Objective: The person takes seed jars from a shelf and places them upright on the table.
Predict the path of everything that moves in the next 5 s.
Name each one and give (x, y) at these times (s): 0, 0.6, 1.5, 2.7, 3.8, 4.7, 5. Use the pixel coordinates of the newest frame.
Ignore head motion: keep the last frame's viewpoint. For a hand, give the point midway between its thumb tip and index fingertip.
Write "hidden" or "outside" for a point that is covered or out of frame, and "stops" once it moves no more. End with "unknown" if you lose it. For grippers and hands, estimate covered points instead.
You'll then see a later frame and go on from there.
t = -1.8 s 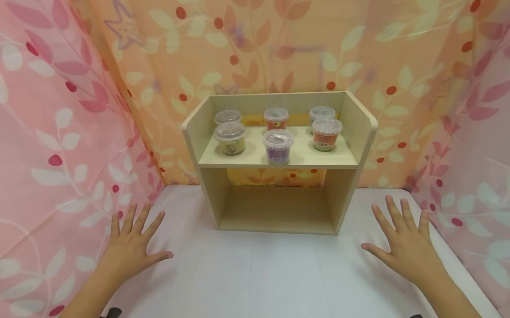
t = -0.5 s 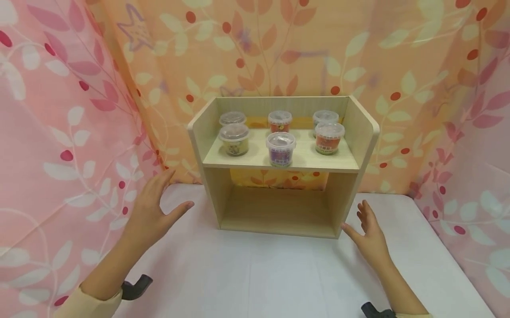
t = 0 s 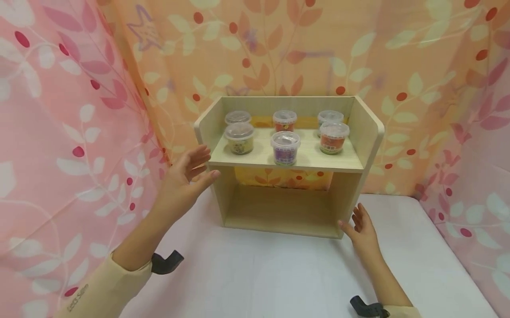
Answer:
yellow-label seed jar: (240, 139) (240, 139) (242, 138) (217, 187) (229, 221) (233, 232) (234, 233)
left hand: (211, 161) (230, 134) (236, 129) (211, 184) (228, 220) (232, 231) (232, 231)
right hand: (350, 213) (344, 218) (340, 224) stops

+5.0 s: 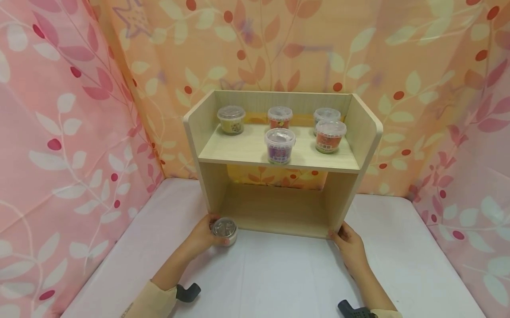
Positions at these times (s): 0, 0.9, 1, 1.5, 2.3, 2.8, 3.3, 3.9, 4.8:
yellow-label seed jar: (231, 120) (231, 120) (231, 120) (231, 120) (231, 120) (238, 121) (238, 121) (239, 112) (224, 141)
left hand: (223, 231) (218, 211) (217, 202) (223, 123) (234, 101) (235, 108) (234, 112) (237, 102) (218, 132)

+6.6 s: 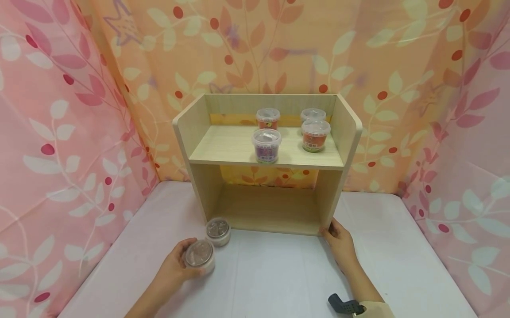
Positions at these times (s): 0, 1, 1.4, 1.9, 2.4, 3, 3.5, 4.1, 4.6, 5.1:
purple-label seed jar: (267, 146) (267, 146) (267, 146) (267, 146) (267, 146) (267, 146) (267, 145) (266, 143) (258, 159) (256, 197)
left hand: (198, 257) (199, 256) (192, 233) (207, 195) (231, 145) (259, 132) (268, 138) (267, 136) (257, 153) (255, 194)

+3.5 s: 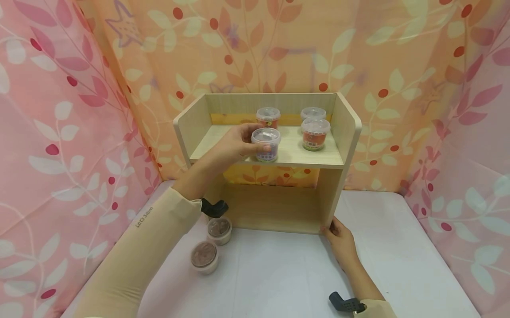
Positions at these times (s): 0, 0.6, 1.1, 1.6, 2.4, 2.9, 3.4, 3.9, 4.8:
purple-label seed jar: (266, 144) (265, 142) (257, 158) (255, 196) (260, 223) (263, 228) (262, 231) stops
left hand: (267, 137) (266, 135) (256, 151) (255, 192) (260, 221) (262, 226) (262, 229) (261, 231) (256, 219)

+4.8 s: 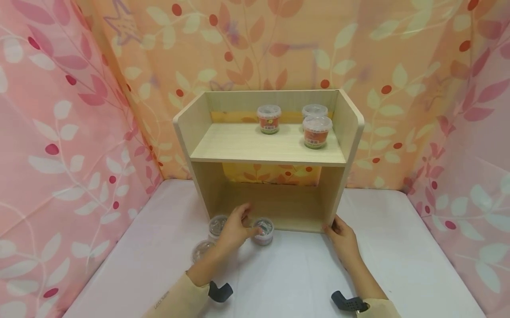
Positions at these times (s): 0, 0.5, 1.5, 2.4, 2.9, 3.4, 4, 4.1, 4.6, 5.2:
red-label seed jar: (269, 118) (269, 118) (269, 118) (269, 118) (270, 119) (264, 117) (250, 108) (248, 109) (240, 131) (235, 171)
left hand: (257, 218) (260, 195) (269, 86) (275, 104) (271, 110) (265, 108) (254, 98) (251, 99) (238, 122) (231, 164)

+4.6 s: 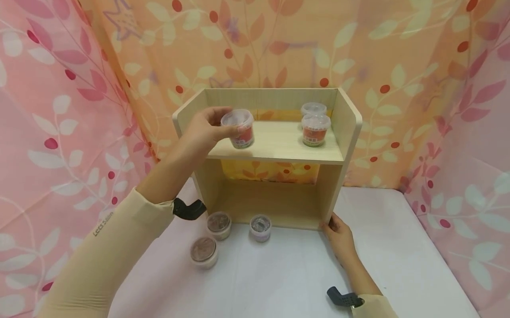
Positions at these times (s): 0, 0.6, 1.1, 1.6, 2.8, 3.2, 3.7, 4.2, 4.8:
red-label seed jar: (239, 128) (234, 168) (236, 195) (242, 213) (256, 249) stops
left hand: (237, 118) (230, 160) (233, 192) (242, 212) (257, 249) (257, 251) (258, 253) (256, 248) (262, 213)

